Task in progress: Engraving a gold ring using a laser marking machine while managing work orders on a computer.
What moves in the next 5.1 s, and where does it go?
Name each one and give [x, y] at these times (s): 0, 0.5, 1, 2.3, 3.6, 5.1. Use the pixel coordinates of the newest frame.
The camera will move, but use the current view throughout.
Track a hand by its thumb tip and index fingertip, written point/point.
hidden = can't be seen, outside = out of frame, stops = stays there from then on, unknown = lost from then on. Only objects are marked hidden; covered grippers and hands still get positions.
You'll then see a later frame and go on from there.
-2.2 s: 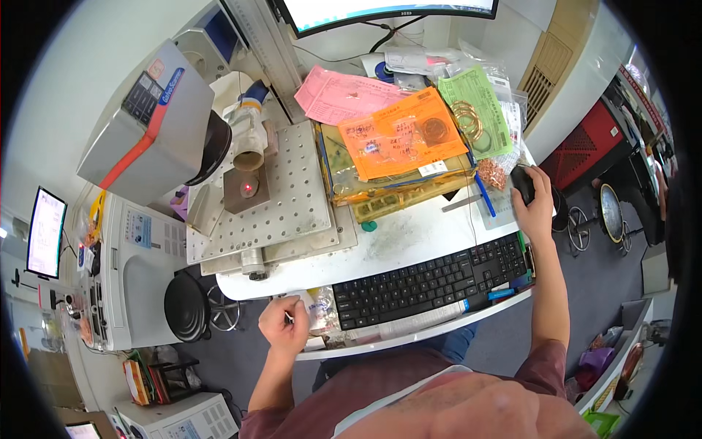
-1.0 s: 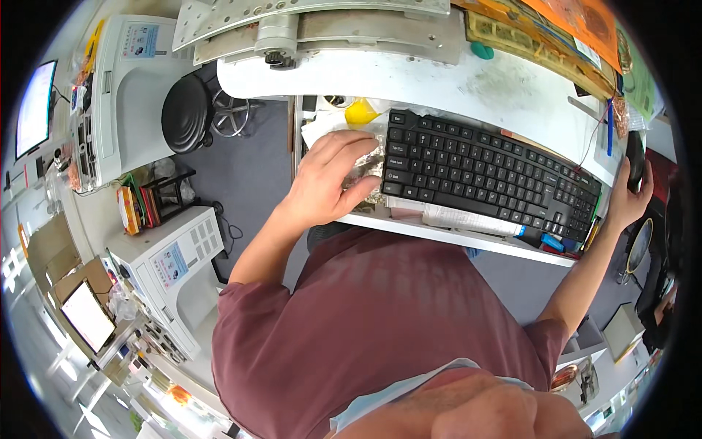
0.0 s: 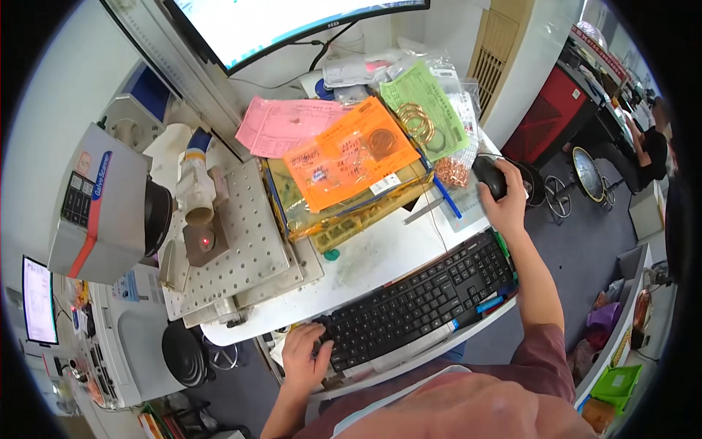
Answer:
left hand: [330, 343]/[322, 331] [325, 341]/[319, 329] [313, 338]/[308, 324] [308, 332]/[305, 323] [319, 336]/[308, 321] [320, 331]/[310, 318]

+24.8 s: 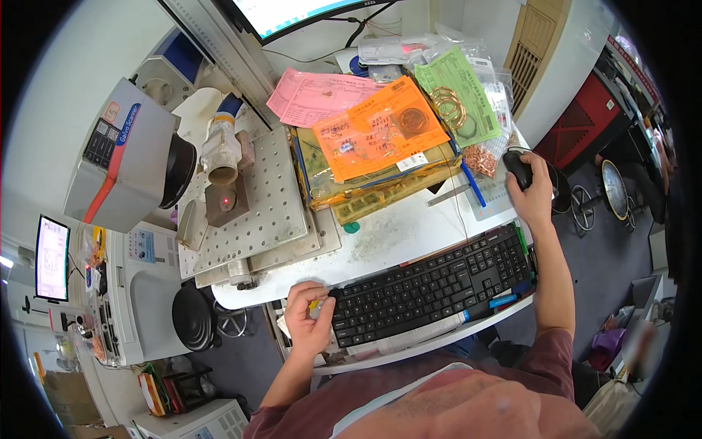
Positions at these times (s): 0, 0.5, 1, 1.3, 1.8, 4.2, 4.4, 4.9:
left hand: [331, 300]/[327, 292] [332, 300]/[328, 291] [332, 303]/[327, 294] [331, 301]/[326, 292] [332, 303]/[327, 293] [317, 298]/[311, 290] stops

